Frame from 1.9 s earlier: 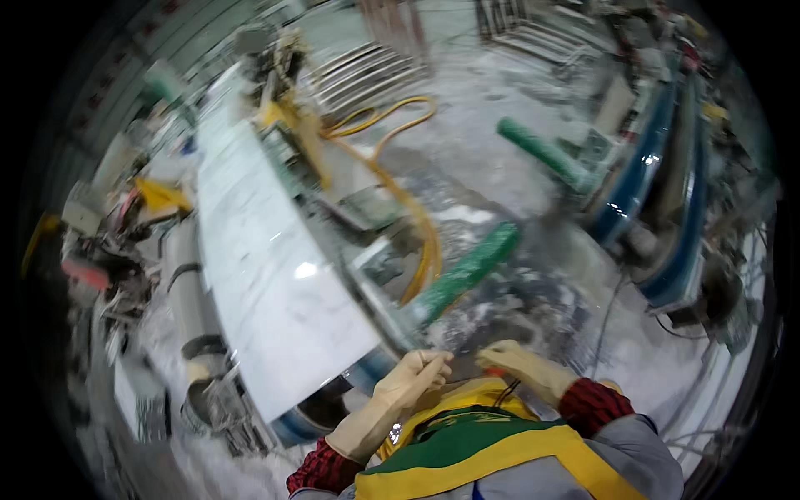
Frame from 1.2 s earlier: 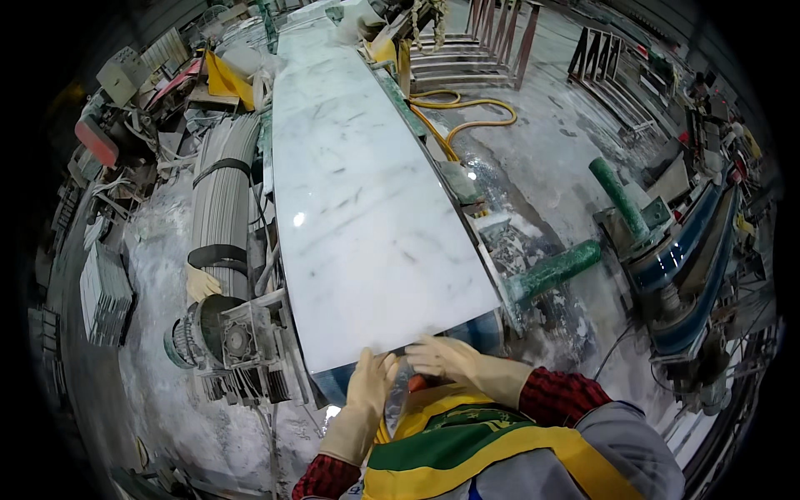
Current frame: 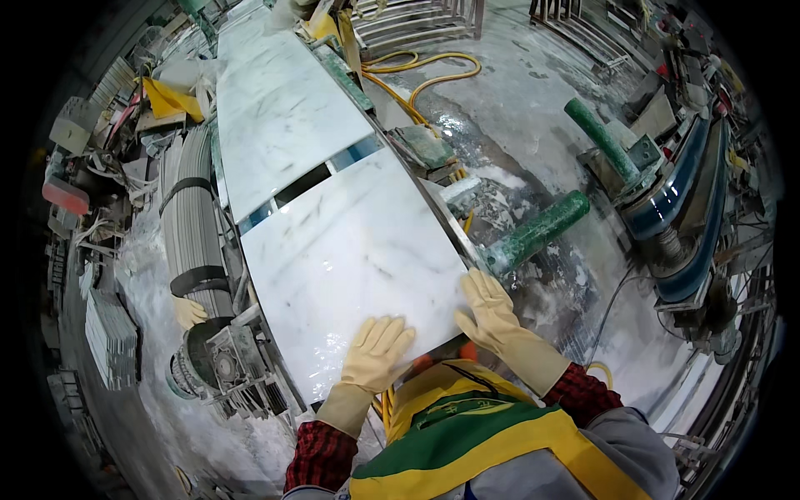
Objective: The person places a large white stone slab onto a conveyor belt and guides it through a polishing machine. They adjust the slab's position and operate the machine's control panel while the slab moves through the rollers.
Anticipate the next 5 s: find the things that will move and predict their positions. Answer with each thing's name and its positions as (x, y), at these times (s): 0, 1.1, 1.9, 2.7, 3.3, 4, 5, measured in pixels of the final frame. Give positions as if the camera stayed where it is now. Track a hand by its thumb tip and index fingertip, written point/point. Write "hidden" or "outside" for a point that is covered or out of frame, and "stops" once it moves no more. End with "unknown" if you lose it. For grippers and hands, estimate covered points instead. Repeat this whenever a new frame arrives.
white square marble slab: (354, 269) (329, 289) (364, 267) (390, 282) (397, 269) (387, 245) (669, 272)
left hand: (410, 363)/(411, 331) (393, 361)/(380, 330) (306, 363)/(286, 343) (303, 300)/(283, 272) (310, 213)/(298, 199) (233, 216)/(215, 230) (608, 226)/(595, 213)
right hand: (458, 315)/(466, 276) (480, 324)/(477, 289) (397, 343)/(385, 340) (417, 366)/(413, 358) (415, 354)/(411, 349) (461, 337)/(454, 327) (674, 299)/(669, 302)

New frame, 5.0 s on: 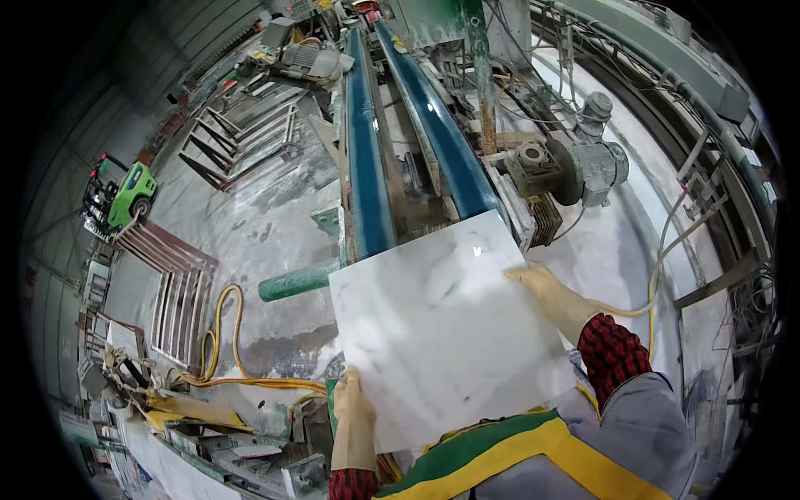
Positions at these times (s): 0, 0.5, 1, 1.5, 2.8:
white square marble slab: (444, 327) (431, 270) (427, 267) (425, 236) (422, 219)
left hand: (365, 376)/(351, 374) (348, 291)/(357, 304) (341, 288)/(356, 302) (346, 255)/(360, 264) (349, 260)/(351, 280)
right hand: (504, 274)/(509, 269) (496, 221)/(493, 223) (525, 289)/(521, 302) (517, 250)/(529, 267) (504, 273)/(499, 284)

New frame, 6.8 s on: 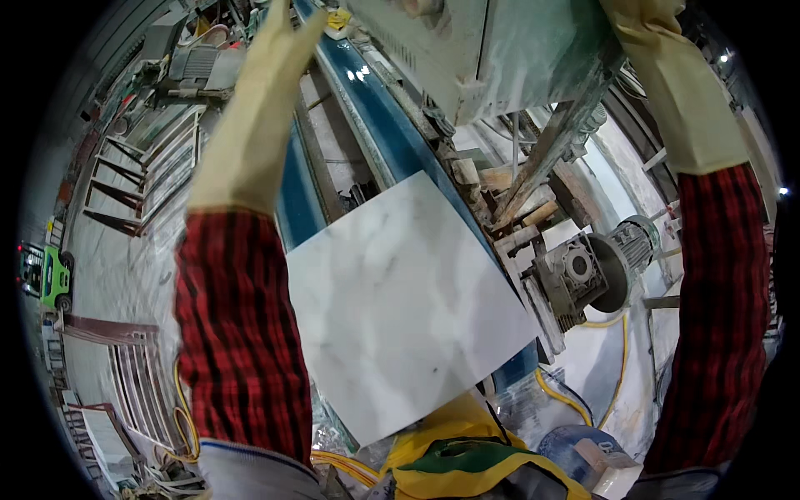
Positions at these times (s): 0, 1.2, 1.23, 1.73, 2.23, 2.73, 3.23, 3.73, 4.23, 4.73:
white square marble slab: (398, 306) (411, 292) (411, 291) (413, 286) (411, 283) (398, 284) (397, 282) (392, 274) (387, 274) (384, 268)
left hand: (322, 21)/outside (381, 200)/(375, 204) (382, 199)/(376, 203) (390, 194)/(379, 192) (387, 193)/(377, 195) (394, 219)/(386, 193) (388, 349)/(376, 321) (392, 346)/(379, 323) (388, 342)/(375, 318) (369, 286)/(360, 263)

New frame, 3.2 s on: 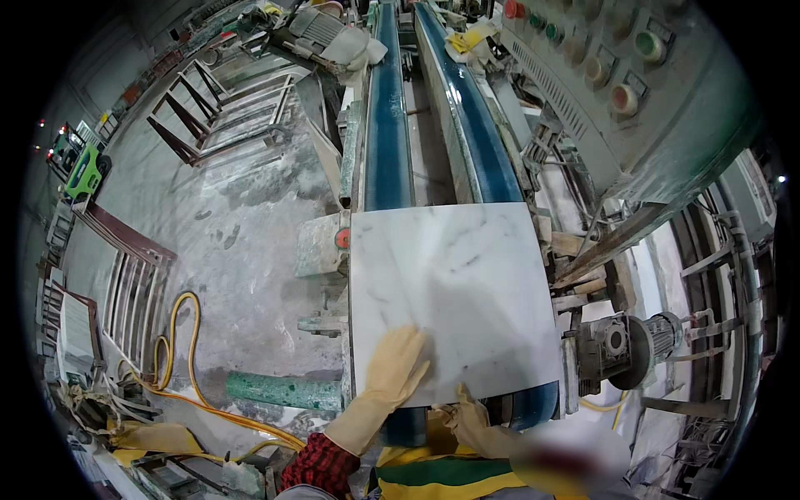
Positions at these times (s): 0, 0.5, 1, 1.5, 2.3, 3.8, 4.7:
white square marble slab: (450, 304) (455, 295) (452, 293) (453, 287) (453, 287) (441, 273) (470, 270)
left hand: (427, 363)/(427, 333) (432, 361)/(430, 336) (429, 357)/(427, 331) (435, 299)/(434, 275) (493, 186)/(490, 161) (414, 375)/(414, 353) (434, 336)/(436, 312)
right hand: (457, 389)/(438, 399) (515, 365)/(508, 365) (470, 384)/(461, 391) (741, 167)/(751, 128) unknown

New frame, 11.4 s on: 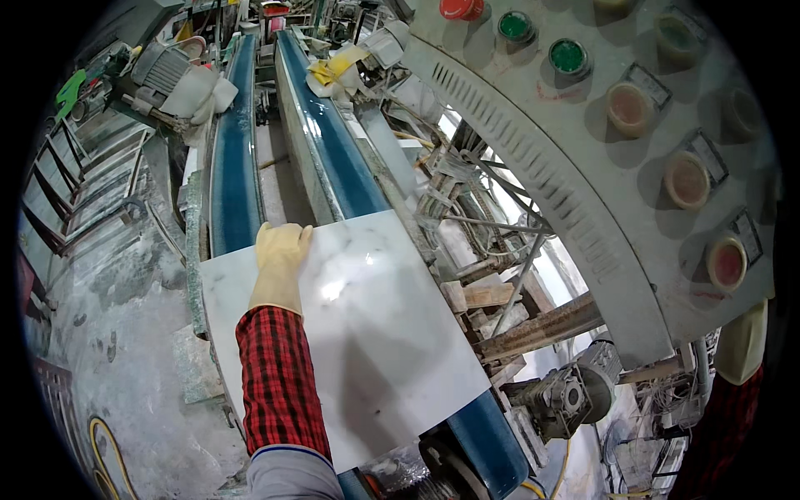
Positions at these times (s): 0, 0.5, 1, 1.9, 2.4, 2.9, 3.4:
left hand: (306, 229)/(294, 240) (325, 226)/(314, 222) (417, 363)/(412, 334) (370, 482)/(362, 463) (366, 476)/(356, 456) (363, 469)/(353, 450) (360, 465)/(350, 445)

